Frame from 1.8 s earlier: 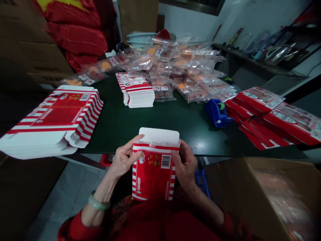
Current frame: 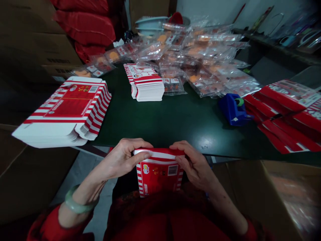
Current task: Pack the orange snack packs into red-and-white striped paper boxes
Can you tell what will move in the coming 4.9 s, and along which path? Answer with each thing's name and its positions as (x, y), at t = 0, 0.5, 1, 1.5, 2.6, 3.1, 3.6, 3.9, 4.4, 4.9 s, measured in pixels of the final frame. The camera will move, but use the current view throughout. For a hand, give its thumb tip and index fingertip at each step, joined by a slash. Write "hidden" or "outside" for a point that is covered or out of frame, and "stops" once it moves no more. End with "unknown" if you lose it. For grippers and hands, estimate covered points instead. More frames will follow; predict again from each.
red-and-white striped paper box: (159, 172) (158, 170) (160, 169) (161, 168) (168, 169) (164, 169) (166, 170) (169, 172) (164, 172) (162, 172)
left hand: (150, 154)/(156, 152) (151, 149)/(155, 152) (154, 150)/(157, 150) (155, 151)/(158, 151) (162, 154)/(173, 144) (170, 147)/(170, 149) (168, 148)/(168, 152) (171, 153)/(172, 159) (158, 159)/(158, 151) (156, 155)/(160, 155)
right hand: (177, 157)/(170, 151) (176, 160)/(171, 148) (182, 151)/(171, 152) (176, 155)/(172, 149) (185, 144)/(184, 149) (183, 147)/(180, 148) (184, 148)/(182, 151) (187, 156)/(181, 159) (179, 154)/(178, 156) (179, 156)/(173, 157)

